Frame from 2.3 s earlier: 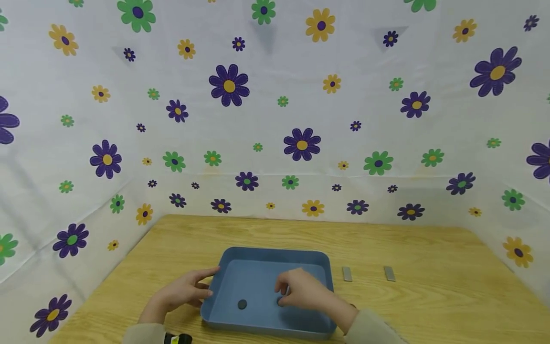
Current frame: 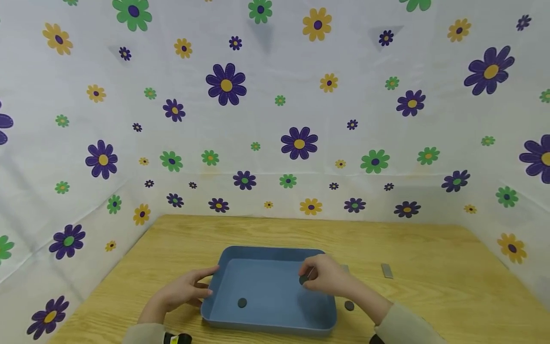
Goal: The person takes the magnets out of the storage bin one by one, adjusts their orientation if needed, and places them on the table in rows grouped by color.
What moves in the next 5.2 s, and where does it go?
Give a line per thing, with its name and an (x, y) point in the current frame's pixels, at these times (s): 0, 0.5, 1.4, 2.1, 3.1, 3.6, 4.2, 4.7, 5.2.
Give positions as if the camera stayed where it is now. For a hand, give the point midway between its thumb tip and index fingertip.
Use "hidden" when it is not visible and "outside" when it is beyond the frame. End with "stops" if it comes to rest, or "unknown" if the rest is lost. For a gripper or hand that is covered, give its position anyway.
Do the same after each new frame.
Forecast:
dark round magnet: (303, 280) (344, 282) (374, 289) (375, 297) stops
right hand: (302, 278) (341, 282) (371, 289) (372, 296) (371, 291) (346, 274) (299, 272) (262, 281) (245, 284)

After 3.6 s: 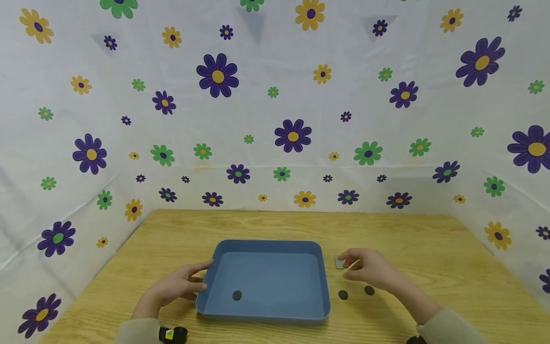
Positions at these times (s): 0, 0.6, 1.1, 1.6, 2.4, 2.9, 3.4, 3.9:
dark round magnet: (237, 295) (237, 295) (237, 295) (237, 295) (236, 296) (237, 296) (240, 285) (279, 270)
right hand: (339, 265) (294, 264) (257, 274) (240, 278) (238, 295) (239, 296) (242, 283) (281, 269)

